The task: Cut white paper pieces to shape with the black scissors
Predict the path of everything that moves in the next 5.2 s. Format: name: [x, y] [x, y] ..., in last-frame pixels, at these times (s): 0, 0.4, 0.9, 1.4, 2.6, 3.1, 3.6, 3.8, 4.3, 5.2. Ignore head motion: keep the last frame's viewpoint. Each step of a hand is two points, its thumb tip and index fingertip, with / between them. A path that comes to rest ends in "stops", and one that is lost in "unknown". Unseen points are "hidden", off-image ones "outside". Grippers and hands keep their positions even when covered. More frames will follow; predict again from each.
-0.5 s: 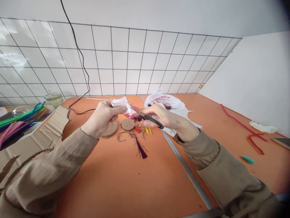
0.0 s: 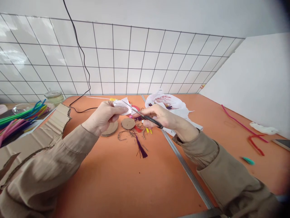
left hand: [129, 110]/[123, 113] [127, 111]/[123, 114] [129, 111]/[126, 114] [128, 111]/[125, 114] [128, 112]/[121, 115] [128, 112]/[123, 115] [129, 112]/[127, 113] [130, 112]/[128, 113] stops
right hand: [139, 125]/[144, 127] [139, 125]/[134, 121] [138, 126]/[136, 123] [137, 126]/[139, 123] [136, 126]/[139, 125] stops

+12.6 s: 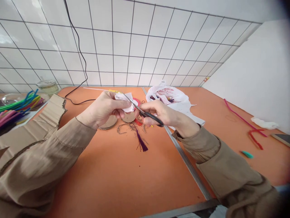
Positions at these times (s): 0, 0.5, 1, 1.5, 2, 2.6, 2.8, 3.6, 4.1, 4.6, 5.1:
right hand: [139, 124]/[141, 119] [140, 122]/[138, 119] [140, 123]/[141, 120] [139, 122]/[140, 118] [141, 121]/[142, 116] [140, 121]/[140, 117] [143, 119]/[140, 117] [143, 119]/[140, 117] [144, 118]/[139, 117] [139, 122]/[140, 117] [139, 121]/[141, 119]

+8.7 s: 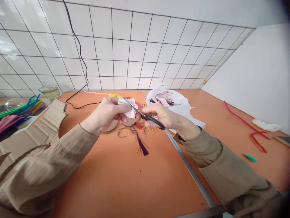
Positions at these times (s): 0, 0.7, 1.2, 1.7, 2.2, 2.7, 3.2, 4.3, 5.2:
right hand: [140, 127]/[141, 122] [141, 124]/[142, 119] [147, 122]/[140, 120] [146, 123]/[140, 120] [144, 123]/[141, 121] [141, 126]/[142, 120] [147, 122]/[140, 120] [141, 126]/[143, 121] [145, 122]/[140, 121]

